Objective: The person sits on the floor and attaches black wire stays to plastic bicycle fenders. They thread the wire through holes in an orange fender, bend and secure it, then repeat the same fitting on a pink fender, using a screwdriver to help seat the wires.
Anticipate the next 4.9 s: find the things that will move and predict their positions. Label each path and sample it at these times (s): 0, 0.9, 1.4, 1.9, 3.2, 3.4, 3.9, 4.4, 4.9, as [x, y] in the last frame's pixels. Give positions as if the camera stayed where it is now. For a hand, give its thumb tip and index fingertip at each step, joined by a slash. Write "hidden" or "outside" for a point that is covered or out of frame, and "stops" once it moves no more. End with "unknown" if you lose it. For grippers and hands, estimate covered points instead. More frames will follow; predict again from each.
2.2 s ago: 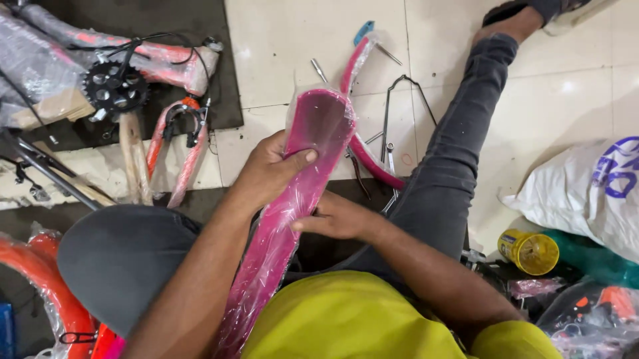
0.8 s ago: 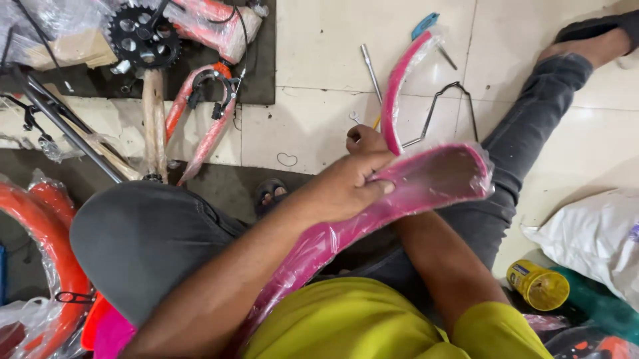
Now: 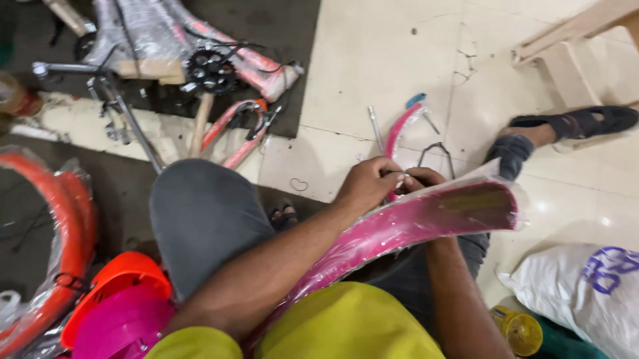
long pink plastic-wrapped fender: [367, 237] [367, 237] [367, 237] [367, 237] [284, 170] [173, 118] [318, 209] [306, 212] [387, 225]
small silver bolt: [403, 177] [399, 179] [395, 180] [397, 179] [413, 192] [418, 192] [426, 169] [433, 144] [464, 142]
left hand: [402, 177]/[400, 174] [398, 182]/[390, 180] [396, 182]/[389, 178] [394, 180]/[388, 178] [358, 65]/[367, 51] outside [386, 167]/[385, 158] [356, 143]/[356, 139] [401, 169]/[410, 168]
right hand: [408, 178]/[408, 174] [418, 174]/[411, 172] [407, 178]/[399, 179] [413, 175]/[405, 170] [425, 195]/[421, 185] [422, 194]/[420, 185] [403, 164]/[403, 157] [435, 149]/[438, 143] [467, 149]/[468, 136]

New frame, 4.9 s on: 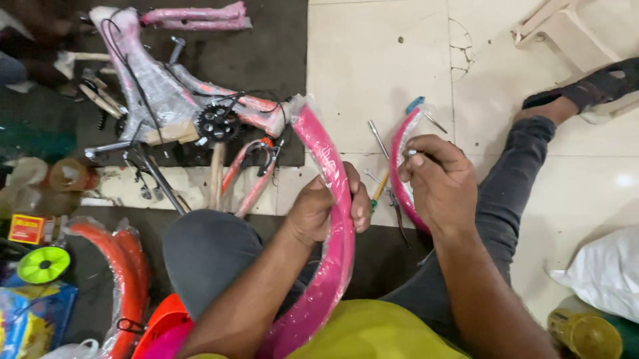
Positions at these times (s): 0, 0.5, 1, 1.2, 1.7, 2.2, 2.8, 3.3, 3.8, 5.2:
long pink plastic-wrapped fender: [337, 249] [347, 269] [347, 176] [346, 175] [333, 169] [334, 175] [338, 175] [344, 177] [341, 180] [333, 187]
small silver bolt: [411, 153] hidden hidden hidden hidden [395, 150] [378, 125] [371, 134] [370, 137] hidden
left hand: [340, 191]/[352, 189] [447, 218]/[481, 204] [383, 99]/[416, 116] [385, 111]/[395, 108] [337, 128]/[357, 109] [361, 130]/[362, 102] [369, 143]/[378, 126] [371, 147]/[380, 130] [372, 151]/[381, 132] [371, 152]/[379, 139]
right hand: [415, 159]/[413, 146] [474, 161]/[471, 149] [360, 198]/[358, 188] [355, 199]/[351, 191] [348, 185]/[349, 184] [400, 153]/[397, 147] [384, 126]/[382, 119] [377, 138]/[375, 130] [376, 141]/[373, 135] [377, 134]/[382, 133]

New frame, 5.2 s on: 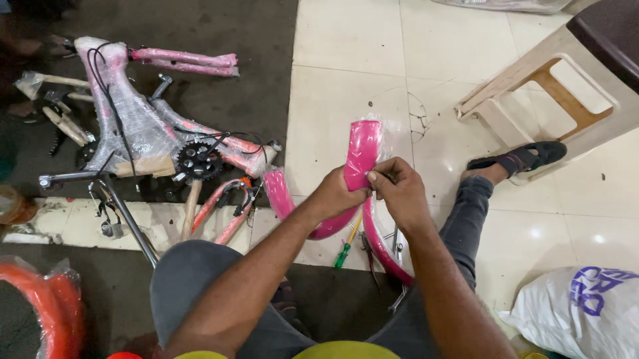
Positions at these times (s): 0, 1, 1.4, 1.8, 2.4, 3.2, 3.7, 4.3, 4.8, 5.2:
long pink plastic-wrapped fender: [332, 223] [317, 195] [340, 267] [323, 293] [329, 306] [343, 304] [338, 304] [334, 309] stops
small silver bolt: hidden hidden [478, 171] [390, 237] hidden hidden hidden hidden hidden hidden
left hand: [368, 190]/[373, 179] [487, 170]/[487, 149] [467, 192]/[463, 153] [386, 242]/[393, 235] [385, 253]/[383, 240] [394, 262]/[395, 256] [389, 258]/[388, 253] [384, 266]/[396, 258] [386, 264]/[396, 255] [397, 258]/[394, 255]
right hand: [372, 175]/[376, 174] [504, 157]/[503, 149] [469, 179]/[467, 170] [400, 240]/[396, 239] [406, 263]/[404, 255] [396, 258]/[395, 254] [389, 253]/[391, 248] [392, 269]/[383, 257] [395, 278]/[392, 261] [399, 267]/[394, 256]

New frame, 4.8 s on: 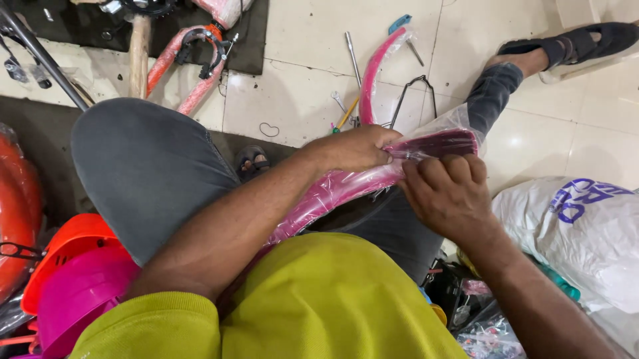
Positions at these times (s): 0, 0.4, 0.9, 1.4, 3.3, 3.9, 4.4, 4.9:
long pink plastic-wrapped fender: [321, 197] [321, 201] [326, 202] [322, 203] [162, 79] [283, 221] [264, 247] [262, 248]
black wire fender stay: [419, 83] [419, 83] [419, 83] [419, 83] [448, 93] [623, 170] [385, 184] [372, 179]
left hand: [391, 161]/[404, 153] [409, 158]/[403, 153] [401, 154]/[413, 145] [409, 161]/[414, 147] outside [357, 152]/[356, 144] [353, 177]/[355, 173] [355, 179]/[355, 173]
right hand: [402, 181]/[405, 161] [412, 170]/[412, 156] [417, 157]/[418, 149] [418, 157]/[419, 148] [437, 100]/[439, 108] [616, 143]/[609, 131] [465, 159]/[439, 170] [413, 144]/[405, 160]

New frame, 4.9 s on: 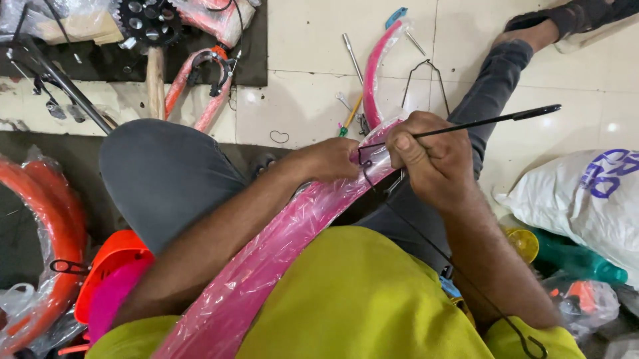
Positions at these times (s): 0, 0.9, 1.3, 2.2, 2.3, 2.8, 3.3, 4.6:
long pink plastic-wrapped fender: [272, 249] [283, 234] [278, 239] [276, 242] [276, 242] [280, 238] stops
black wire fender stay: [367, 172] [361, 146] [365, 145] [362, 146] [360, 147] [361, 145] stops
small silver bolt: [366, 163] [361, 140] stops
small silver nut: hidden [454, 108] hidden hidden hidden [414, 118] [397, 111] [396, 114]
left hand: [356, 175]/[356, 169] [357, 146]/[357, 142] [362, 145]/[365, 141] [353, 146]/[357, 147] [354, 144]/[357, 145] [356, 147]/[356, 143] [356, 146]/[358, 146] [357, 145]/[362, 142]
right hand: [395, 131]/[393, 148] [449, 113]/[445, 103] [449, 119]/[450, 109] [367, 146]/[362, 133] [362, 146]/[357, 135] [418, 123]/[416, 107] [402, 119]/[396, 104] [403, 117]/[392, 107]

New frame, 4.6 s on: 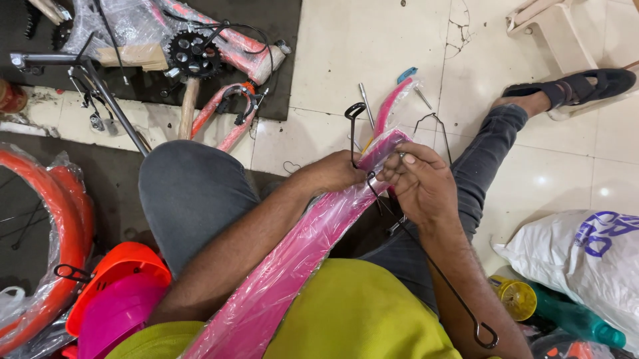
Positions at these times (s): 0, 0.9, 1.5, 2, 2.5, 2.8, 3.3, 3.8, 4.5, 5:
right hand: [408, 158]/[399, 149] [390, 168]/[388, 160] [371, 185]/[366, 172] [371, 186]/[373, 172] [372, 187]/[369, 172] [369, 189]/[367, 173] [372, 187]/[368, 173] [370, 187]/[371, 170] [371, 186]/[374, 169] [375, 188]/[369, 167]

